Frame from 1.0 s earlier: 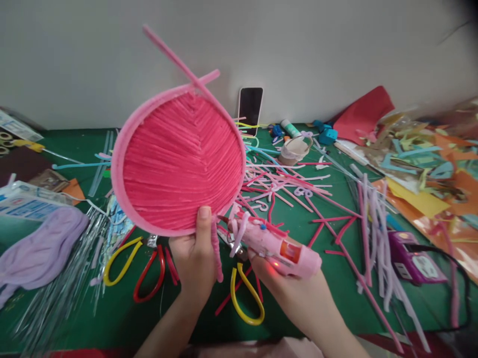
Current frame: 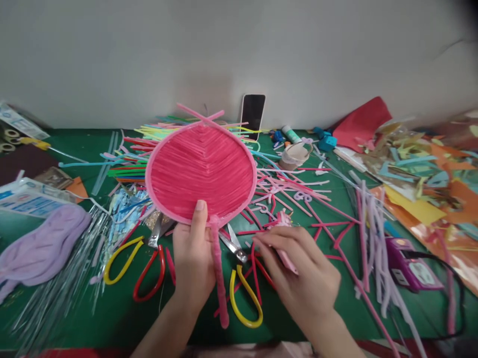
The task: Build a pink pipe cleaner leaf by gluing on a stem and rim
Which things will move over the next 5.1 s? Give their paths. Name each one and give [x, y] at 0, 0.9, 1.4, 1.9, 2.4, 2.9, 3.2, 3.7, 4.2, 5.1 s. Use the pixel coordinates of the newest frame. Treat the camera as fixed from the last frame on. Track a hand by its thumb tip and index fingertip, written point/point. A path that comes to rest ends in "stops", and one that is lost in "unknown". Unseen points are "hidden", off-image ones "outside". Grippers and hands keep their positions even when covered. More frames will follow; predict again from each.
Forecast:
pink pipe cleaner leaf: [202, 175] [204, 175] [204, 176] [203, 175] [205, 177] [205, 176] [203, 175] [206, 177] [210, 178] [216, 179]
left hand: [209, 193]/[218, 206] [207, 201]/[224, 209] [209, 204]/[226, 219] [208, 205]/[223, 219] [210, 207]/[224, 218] [210, 208]/[223, 212] [207, 202]/[221, 206] [208, 205]/[221, 204] [213, 204]/[224, 204] [238, 222]/[233, 209]
right hand: [262, 241]/[260, 239] [222, 229]/[232, 235] [222, 231]/[229, 230] [220, 229]/[226, 226] [218, 232]/[227, 230] [222, 227]/[226, 227] [223, 232]/[228, 225] [220, 228]/[225, 224] [228, 217]/[230, 223] [245, 209]/[245, 222]

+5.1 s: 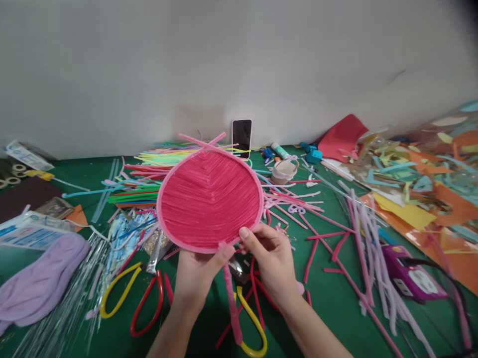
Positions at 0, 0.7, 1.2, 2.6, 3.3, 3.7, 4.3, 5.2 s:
pink pipe cleaner leaf: [211, 201] [205, 208] [195, 217] [189, 213] [195, 212] [181, 212] [191, 212] [184, 210]
left hand: [232, 242]/[228, 229] [227, 247]/[220, 240] [214, 252]/[206, 241] [166, 222]/[154, 202] [173, 222]/[156, 198] [165, 220]/[149, 200] [178, 226]/[154, 200] [176, 223]/[152, 200]
right hand: [238, 229]/[240, 241] [246, 230]/[243, 238] [255, 223]/[252, 225] [258, 192]/[255, 197] [257, 193]/[256, 198] [262, 189]/[256, 191] [256, 194]/[250, 198] [266, 175]/[259, 188]

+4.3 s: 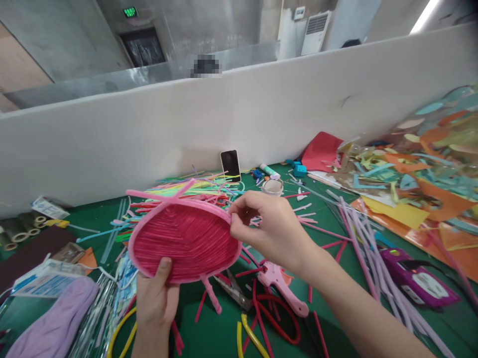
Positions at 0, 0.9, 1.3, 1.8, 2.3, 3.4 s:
right hand: [235, 220]/[230, 224] [237, 205]/[234, 216] [229, 216]/[223, 218] [232, 217]/[229, 217] [240, 214]/[236, 221] [242, 219]/[239, 222]

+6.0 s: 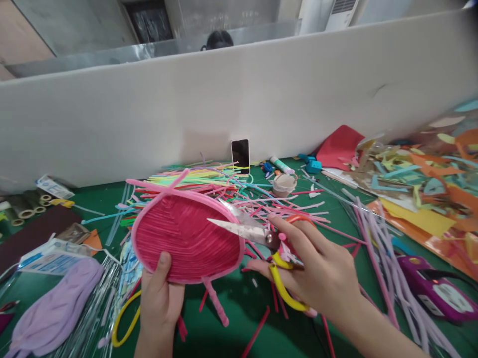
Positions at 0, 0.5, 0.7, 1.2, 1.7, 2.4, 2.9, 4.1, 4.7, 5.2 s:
pink pipe cleaner leaf: [189, 238] [190, 239] [190, 239] [190, 240] [191, 240] [187, 240] [185, 241] [188, 240] [186, 241] [178, 256]
scissors with yellow and red handles: [278, 245] [280, 237] [281, 237] [281, 236] [281, 239] [279, 251] [279, 253] [284, 251] [290, 260] [265, 277]
left hand: [168, 247]/[159, 231] [165, 249]/[160, 231] [168, 247]/[160, 230] [167, 249]/[159, 230] [166, 248]/[160, 231] [165, 249]/[160, 232] [164, 248]/[163, 233] [162, 252]/[161, 233] [160, 253]/[152, 235] [155, 262]/[146, 251]
right hand: [258, 252]/[272, 220] [285, 239]/[272, 216] [289, 239]/[273, 216] [291, 238]/[274, 217] [283, 238]/[271, 219] [252, 278]/[264, 231] [251, 286]/[263, 235] [259, 275]/[271, 239] [263, 275]/[277, 233] [265, 271]/[267, 262]

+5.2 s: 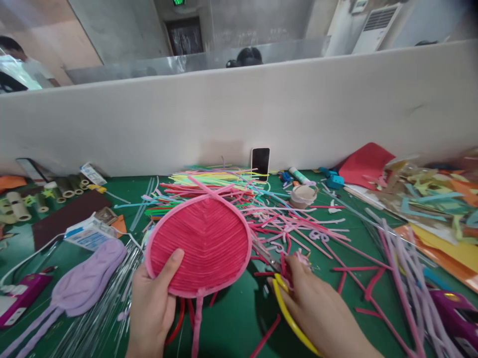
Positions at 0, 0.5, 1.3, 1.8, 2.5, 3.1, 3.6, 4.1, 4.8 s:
pink pipe cleaner leaf: [199, 247] [207, 262] [215, 252] [234, 255] [241, 267] [243, 272] stops
pink hot glue gun: [300, 268] [301, 278] [302, 287] [364, 271] [286, 238] [275, 234] [275, 235] [278, 236] [278, 239]
scissors with yellow and red handles: [282, 278] [267, 320] stops
left hand: [181, 247]/[172, 237] [186, 254]/[185, 244] [196, 254]/[194, 251] [221, 264]/[213, 270] [234, 278]/[225, 252] [235, 282]/[227, 255] [234, 282]/[227, 257] [237, 286]/[231, 257] [238, 284]/[231, 256]
right hand: [279, 276]/[281, 268] [265, 262]/[263, 257] [319, 318]/[312, 309] [340, 279]/[346, 308] [270, 246]/[273, 267] [257, 246]/[262, 259] [258, 249]/[266, 262] [259, 247]/[266, 260] [260, 249]/[270, 268]

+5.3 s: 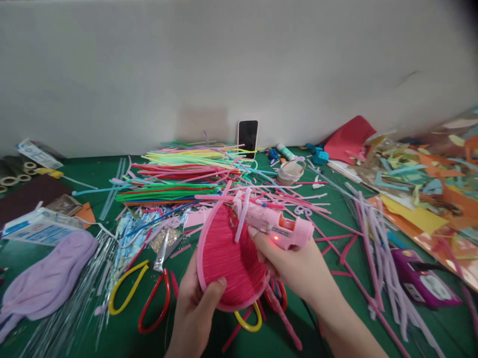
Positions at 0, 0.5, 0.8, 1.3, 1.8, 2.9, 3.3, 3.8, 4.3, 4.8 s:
pink pipe cleaner leaf: [232, 257] [232, 257] [233, 257] [233, 257] [225, 245] [239, 262] [236, 271] [237, 276] stops
pink hot glue gun: [272, 221] [275, 219] [273, 221] [273, 220] [321, 210] hidden hidden hidden hidden [314, 280]
left hand: [224, 271]/[215, 241] [224, 269]/[216, 241] [225, 270]/[217, 241] [226, 271]/[217, 241] [208, 252]/[194, 229] [210, 256]/[203, 235] [236, 212]/[231, 214] [233, 222]/[226, 226] [235, 225]/[223, 231] [234, 227]/[220, 232]
right hand: [251, 231]/[265, 249] [256, 233]/[268, 243] [254, 235]/[263, 246] [257, 235]/[269, 245] [289, 221]/[296, 233] [266, 218]/[250, 213] [260, 226]/[244, 223] [243, 224]/[240, 230] [240, 226]/[236, 230] [238, 235]/[235, 232]

